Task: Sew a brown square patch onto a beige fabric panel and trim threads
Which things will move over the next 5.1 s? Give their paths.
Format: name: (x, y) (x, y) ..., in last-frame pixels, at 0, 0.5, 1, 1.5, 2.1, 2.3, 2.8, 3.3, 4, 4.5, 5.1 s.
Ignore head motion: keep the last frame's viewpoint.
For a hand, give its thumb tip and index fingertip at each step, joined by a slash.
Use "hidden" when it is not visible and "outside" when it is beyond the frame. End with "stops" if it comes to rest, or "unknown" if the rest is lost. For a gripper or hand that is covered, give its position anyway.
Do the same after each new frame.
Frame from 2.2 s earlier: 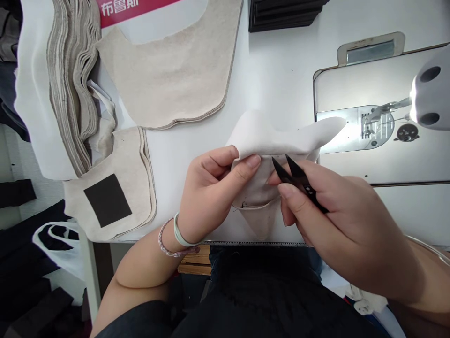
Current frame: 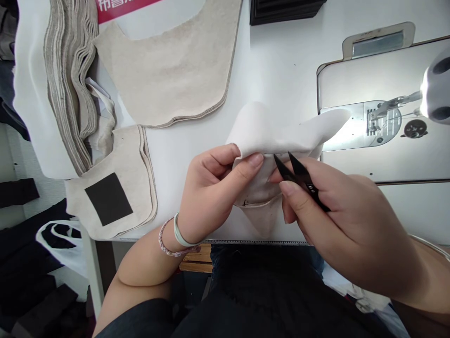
beige fabric panel with brown patch: (274, 152) (274, 152) (274, 152) (271, 154) (271, 153) (272, 153) (272, 152) (272, 153) (256, 120) (307, 210) (258, 168)
black thread snips: (302, 179) (302, 179) (299, 181) (297, 182) (299, 183) (299, 182) (301, 182) (300, 182) (339, 165) (399, 123) (350, 140)
left hand: (264, 155)/(262, 168) (264, 157)/(262, 169) (264, 156)/(264, 166) (261, 154)/(264, 167) (262, 154)/(263, 172) (262, 155)/(262, 170) (263, 157)/(262, 174) (263, 157)/(263, 168) (288, 200)/(331, 150) (256, 157)/(255, 111) (219, 117)/(196, 96)
right hand: (286, 185)/(289, 207) (287, 185)/(290, 207) (285, 186)/(276, 184) (290, 186)/(276, 186) (289, 186)/(275, 185) (290, 186)/(276, 187) (287, 185)/(277, 184) (287, 184)/(278, 186) (287, 189)/(297, 128) (337, 138)/(314, 150) (295, 168)/(293, 134)

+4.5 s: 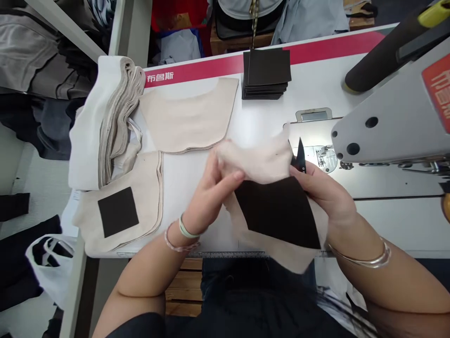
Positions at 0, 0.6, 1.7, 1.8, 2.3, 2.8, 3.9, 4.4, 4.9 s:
beige fabric panel with brown patch: (271, 202) (246, 182) (253, 170) (251, 169) (256, 178) (262, 180) (262, 194) (252, 209) (248, 195)
black thread snips: (300, 160) (290, 166) (307, 158) (309, 158) (308, 157) (326, 153) (306, 169) (309, 163) (288, 182)
left hand: (243, 172)/(243, 150) (223, 151)/(209, 137) (215, 153)/(212, 132) (217, 157)/(207, 127) (229, 166)/(216, 126) (244, 174)/(228, 132) (261, 196)/(265, 183) (262, 204)/(261, 199) (250, 176)/(242, 193)
right hand: (278, 164)/(274, 171) (265, 180)/(265, 163) (283, 154)/(288, 148) (286, 151)/(290, 146) (288, 151)/(291, 148) (297, 147)/(310, 146) (269, 183)/(298, 179) (278, 165)/(292, 171) unknown

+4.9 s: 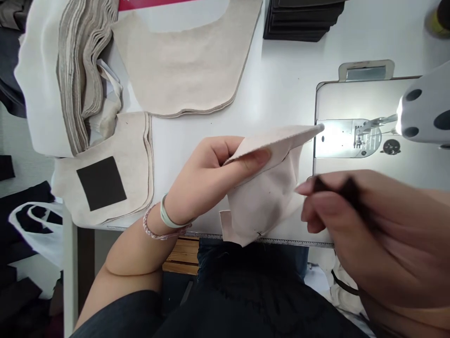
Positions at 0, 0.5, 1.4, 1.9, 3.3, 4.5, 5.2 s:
beige fabric panel with brown patch: (266, 180) (263, 183) (262, 182) (261, 182) (258, 183) (253, 185) (257, 180)
black thread snips: (334, 166) (298, 187) (297, 185) (295, 185) (295, 185) (287, 190) (299, 191)
left hand: (273, 152)/(256, 177) (277, 160)/(258, 182) (270, 158)/(253, 180) (276, 160)/(256, 179) (275, 162)/(260, 182) (274, 160)/(273, 178) (275, 153)/(272, 172)

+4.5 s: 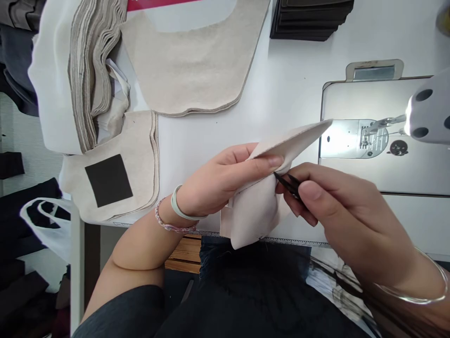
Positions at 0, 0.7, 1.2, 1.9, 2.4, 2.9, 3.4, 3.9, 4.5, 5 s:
beige fabric panel with brown patch: (260, 183) (264, 178) (287, 143) (287, 165) (281, 168) (283, 168) (287, 172) (286, 169) (284, 171) (289, 168)
black thread snips: (294, 189) (306, 190) (351, 171) (349, 182) (343, 181) (328, 169) (338, 160) (334, 180) (339, 163) (346, 159)
left hand: (282, 159)/(280, 177) (283, 152)/(279, 171) (305, 204)/(315, 178) (276, 178)/(278, 187) (275, 179)/(278, 186) (270, 179)/(272, 189) (278, 185)/(274, 192) (269, 181)/(273, 189) (267, 184)/(270, 195) (272, 183)/(277, 192)
right hand: (296, 181)/(297, 210) (298, 175)/(289, 197) (300, 169)/(317, 185) (293, 180)/(303, 182) (297, 180)/(307, 181) (293, 176)/(306, 181) (291, 179)/(319, 190) (291, 180)/(311, 190) (285, 179)/(315, 191) (287, 176)/(322, 191)

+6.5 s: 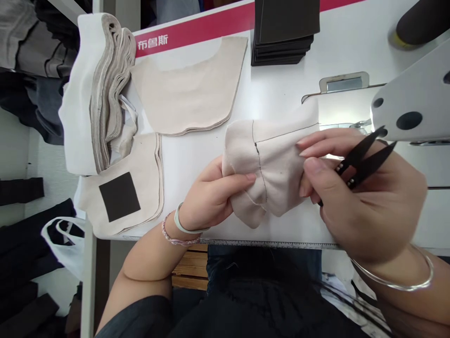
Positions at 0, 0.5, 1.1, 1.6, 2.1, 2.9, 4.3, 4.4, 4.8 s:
beige fabric panel with brown patch: (271, 164) (264, 163) (268, 169) (265, 179) (259, 168) (263, 163) (263, 163) (263, 161) (257, 161)
black thread snips: (357, 164) (312, 163) (334, 155) (316, 155) (307, 197) (295, 191) stops
left hand: (253, 177)/(263, 167) (256, 175)/(266, 165) (279, 199)/(276, 170) (282, 200)/(292, 184) (267, 173)/(272, 180) (268, 176)/(276, 171) (266, 177)/(273, 173) (266, 178)/(275, 174) (264, 181)/(280, 174)
right hand: (306, 163)/(304, 160) (275, 177)/(292, 140) (284, 169)/(300, 140) (290, 162)/(291, 137) (297, 193)/(289, 198) (287, 191)/(293, 208) (284, 192)/(289, 207) (284, 193)/(290, 207) (285, 191)/(281, 198)

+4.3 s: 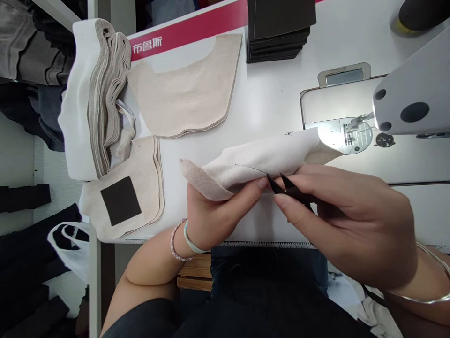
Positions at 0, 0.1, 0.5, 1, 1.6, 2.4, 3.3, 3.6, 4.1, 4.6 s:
beige fabric panel with brown patch: (259, 163) (259, 162) (253, 161) (252, 160) (253, 160) (252, 161) (252, 162) (251, 162) (253, 172) (277, 187)
black thread snips: (292, 192) (292, 192) (294, 190) (291, 192) (292, 192) (291, 195) (290, 193) (292, 194) (373, 165) (357, 171)
left hand: (263, 177)/(269, 173) (263, 178)/(272, 174) (261, 181)/(276, 174) (261, 181)/(272, 174) (263, 181)/(275, 174) (260, 181)/(277, 171) (261, 180)/(277, 172) (263, 184)/(279, 170) (249, 164)/(254, 156) (251, 242)/(277, 167)
right hand: (281, 193)/(287, 208) (282, 193)/(288, 209) (283, 192)/(278, 199) (280, 193)/(277, 203) (281, 193)/(284, 206) (286, 191)/(272, 195) (286, 191)/(273, 194) (287, 190)/(275, 194) (326, 172)/(308, 167) (306, 168)/(304, 185)

